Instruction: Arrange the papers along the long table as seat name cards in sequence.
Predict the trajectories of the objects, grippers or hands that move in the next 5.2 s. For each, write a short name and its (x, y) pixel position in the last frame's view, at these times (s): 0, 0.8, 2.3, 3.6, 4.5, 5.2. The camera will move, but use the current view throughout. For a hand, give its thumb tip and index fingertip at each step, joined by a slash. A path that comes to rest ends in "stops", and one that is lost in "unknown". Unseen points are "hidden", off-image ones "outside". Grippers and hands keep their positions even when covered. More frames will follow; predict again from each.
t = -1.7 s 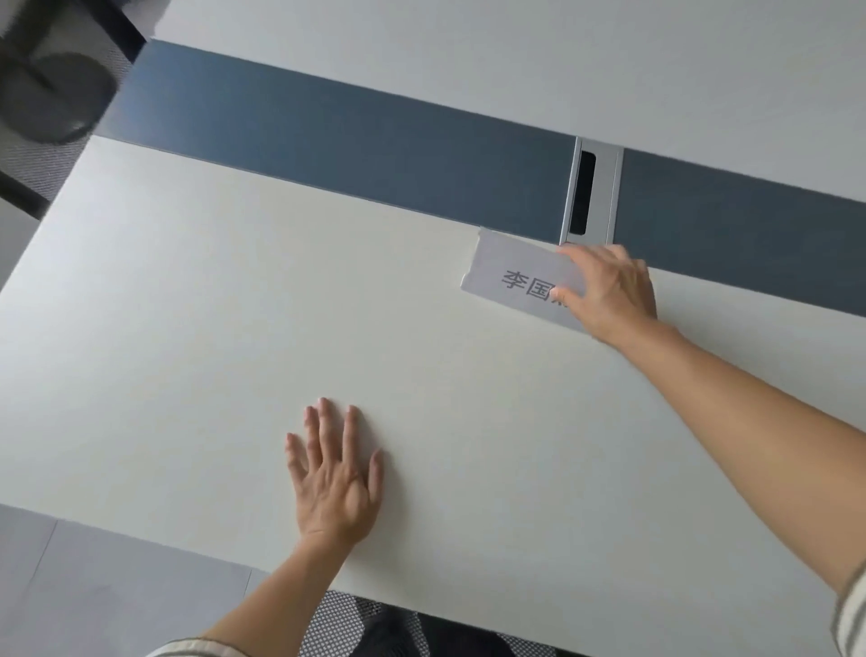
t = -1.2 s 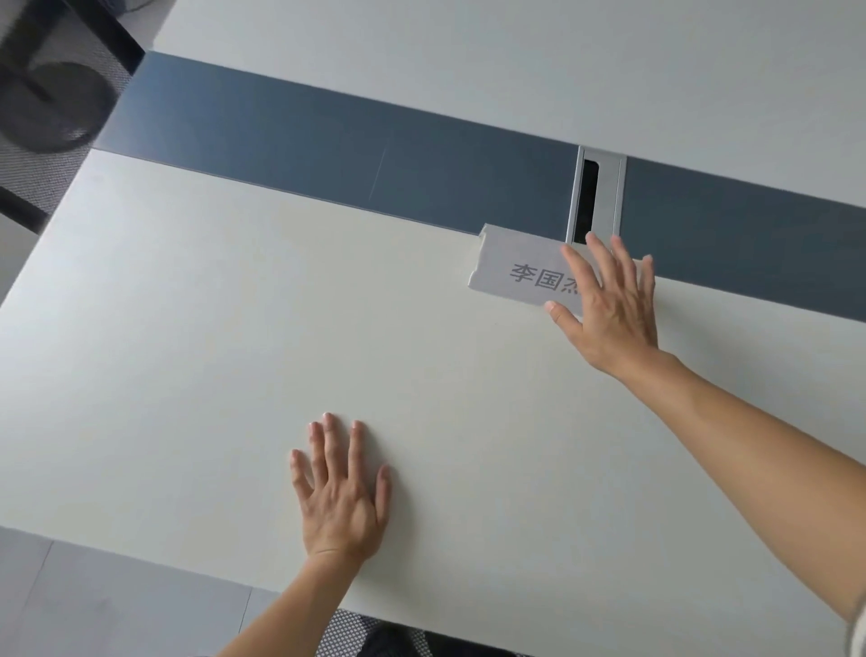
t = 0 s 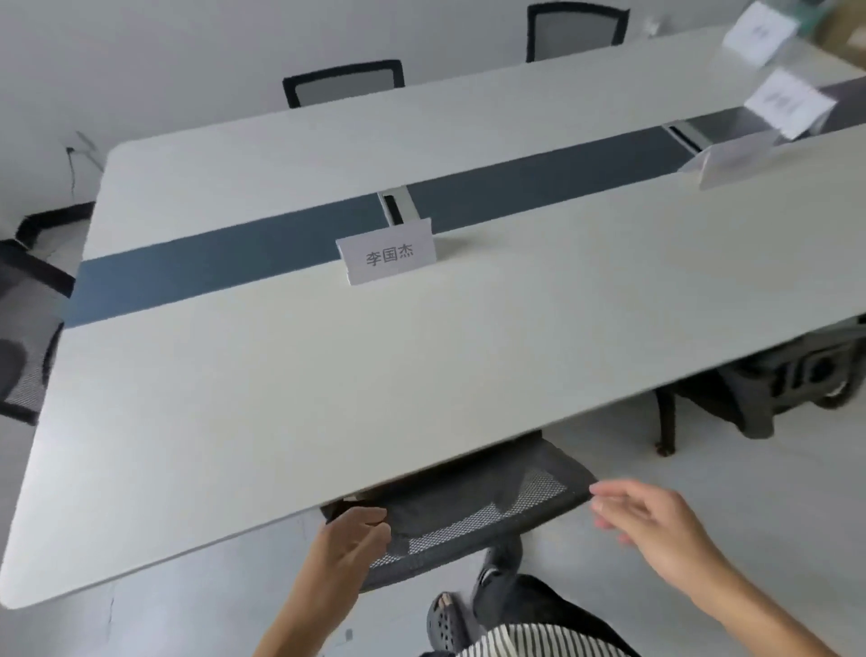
left hand: (389, 535)/(392, 521) outside outside outside outside outside
right hand: (595, 508)/(588, 502) outside outside outside outside outside

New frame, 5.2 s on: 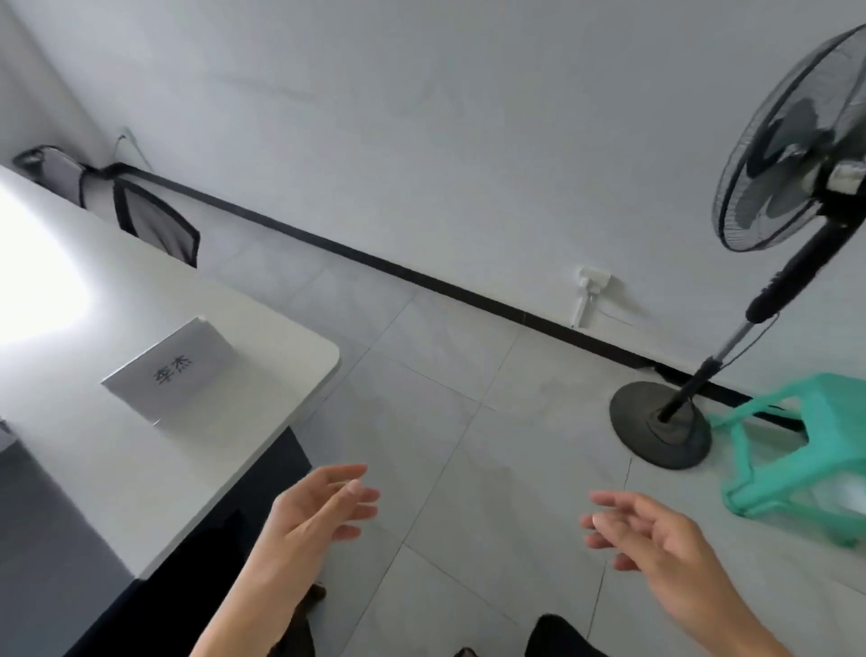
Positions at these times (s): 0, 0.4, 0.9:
left hand: (358, 484)/(372, 472) (322, 353)/(310, 375) (222, 384)/(228, 377)
right hand: (595, 523)/(587, 506) (464, 330)/(457, 323) (325, 275)/(317, 273)

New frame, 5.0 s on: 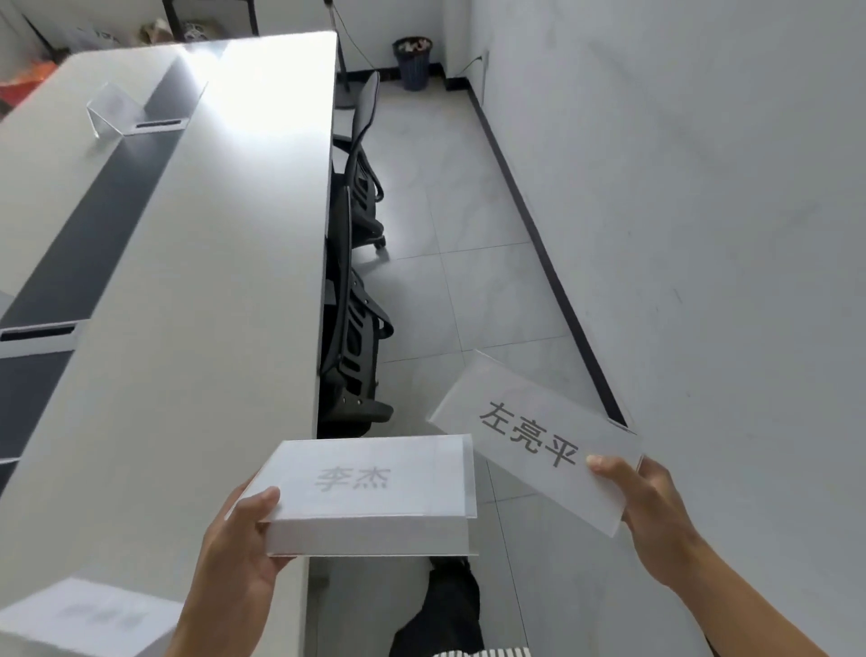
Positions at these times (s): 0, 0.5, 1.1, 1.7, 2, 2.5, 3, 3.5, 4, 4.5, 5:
name card 李杰: (363, 490) (355, 252) (302, 206) (181, 254) (141, 282) (156, 293) (127, 309) (106, 310) (100, 289) (100, 289) hidden
name card 左亮平: (533, 439) (485, 209) (388, 125) (251, 131) (219, 162) (216, 191) (207, 174) (224, 179) (247, 141) (387, 109) (443, 63)
left hand: (277, 498)/(298, 464) (296, 224)/(301, 227) (261, 198)/(262, 198) (154, 261)/(157, 261) (126, 283)/(103, 307) (149, 296)/(120, 321) (117, 320)/(92, 324) (97, 321)/(70, 327) (129, 248)/(125, 250) (320, 142)/(319, 129) (373, 82)/(374, 67)
right hand: (591, 460)/(570, 439) (522, 224)/(513, 227) (411, 112)/(417, 145) (280, 127)/(281, 133) (242, 149)/(251, 164) (243, 180)/(239, 185) (226, 158)/(235, 177) (248, 165)/(250, 180) (267, 129)/(283, 157) (411, 112)/(413, 127) (466, 58)/(466, 100)

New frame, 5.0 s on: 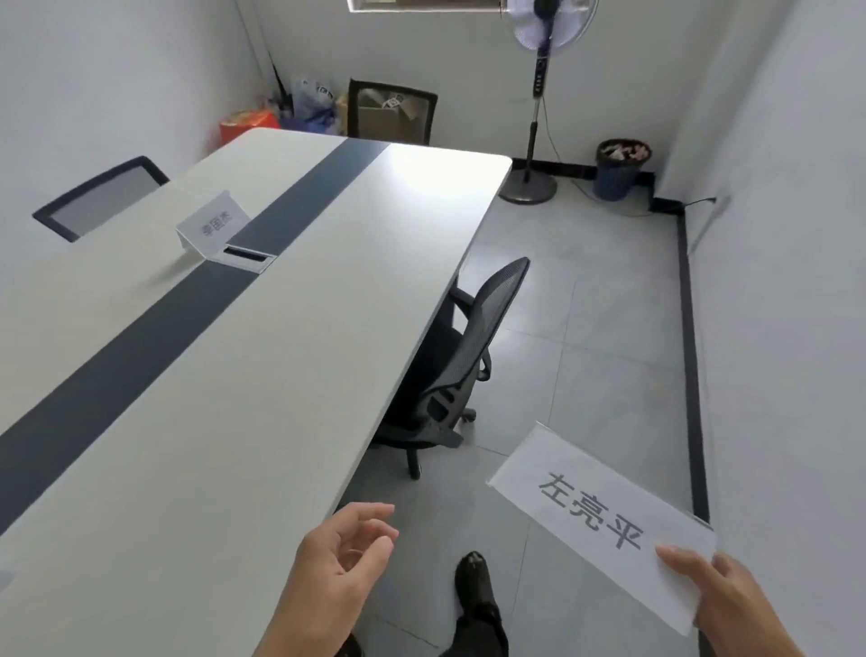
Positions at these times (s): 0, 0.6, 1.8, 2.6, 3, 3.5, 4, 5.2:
name card 左亮平: (598, 519) (616, 315) (434, 193) (364, 235) (319, 237) (298, 240) stops
left hand: (393, 539)/(406, 513) (485, 289)/(497, 273) (380, 205)/(373, 194) (354, 246)/(347, 243) (313, 244)/(298, 241) (293, 246)/(281, 243) (292, 244)/(263, 230) (586, 292)/(568, 306)
right hand: (664, 580)/(635, 555) (660, 314)/(642, 340) (451, 174)/(451, 178) (369, 198)/(361, 206) (394, 242)/(389, 228) (396, 245)/(394, 235) (396, 246)/(394, 235) (498, 259)/(495, 266)

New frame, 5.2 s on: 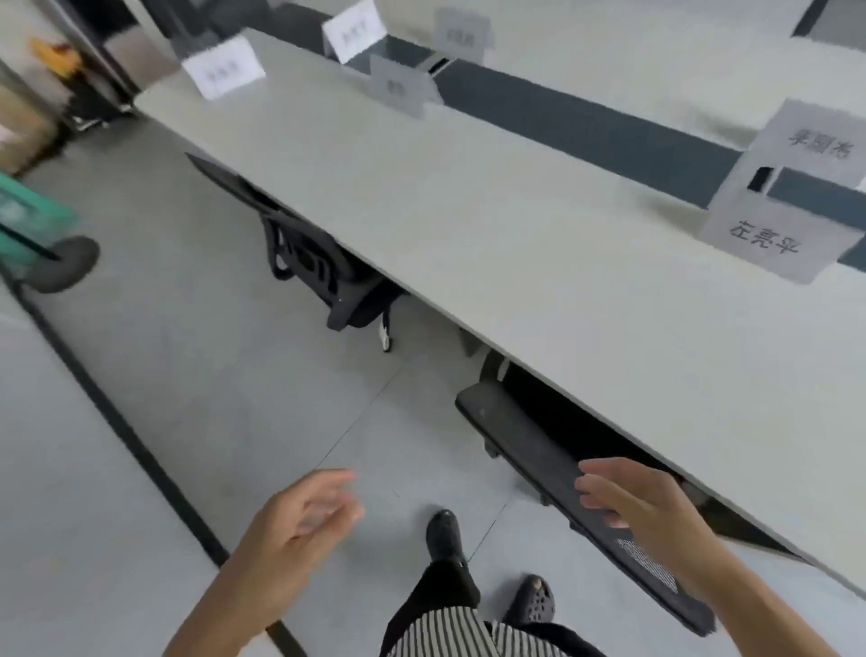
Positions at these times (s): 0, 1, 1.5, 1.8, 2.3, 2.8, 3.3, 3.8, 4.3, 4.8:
name card 张春源: (225, 66) (225, 66) (225, 66) (225, 66) (225, 66) (225, 66) (222, 69) (199, 51) (104, 48) outside
left hand: (363, 513)/(367, 482) outside outside outside outside outside/(3, 14) outside outside outside outside/(19, 67)
right hand: (586, 480)/(576, 472) (144, 294)/(134, 295) (38, 175)/(28, 175) (20, 136)/(10, 133) (91, 84)/(86, 79) (147, 64)/(155, 63) (178, 60)/(206, 72) (160, 35)/(178, 46) (65, 41)/(55, 26) outside

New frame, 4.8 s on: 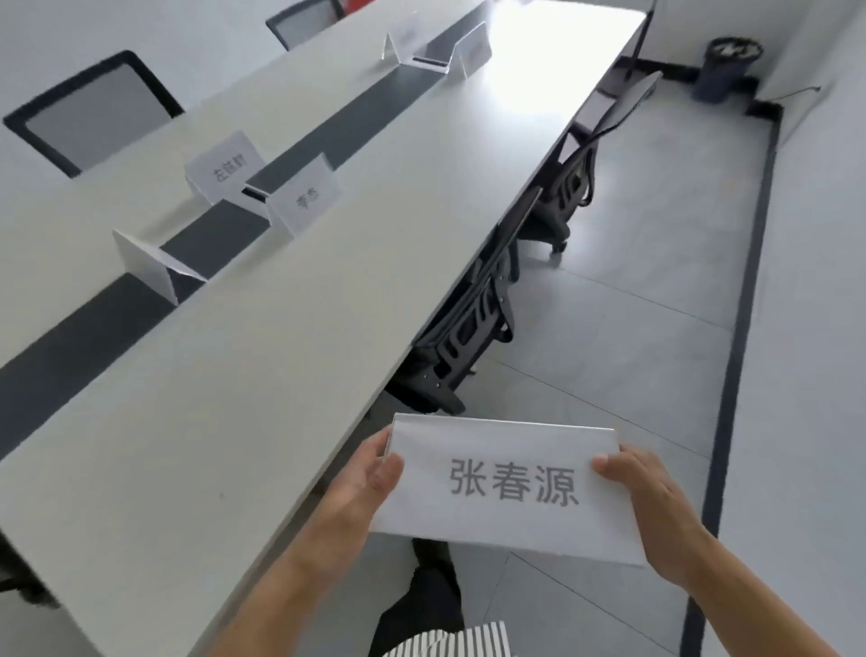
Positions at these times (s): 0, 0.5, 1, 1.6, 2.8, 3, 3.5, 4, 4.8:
name card 张春源: (510, 485) (654, 301) (747, 192) (770, 83) outside outside outside outside outside
left hand: (406, 458)/(418, 425) (596, 247)/(594, 241) (730, 139)/(718, 137) (771, 32)/(748, 47) outside outside outside outside outside
right hand: (597, 468)/(579, 478) (756, 258)/(705, 284) outside/(862, 230) outside outside outside outside outside outside

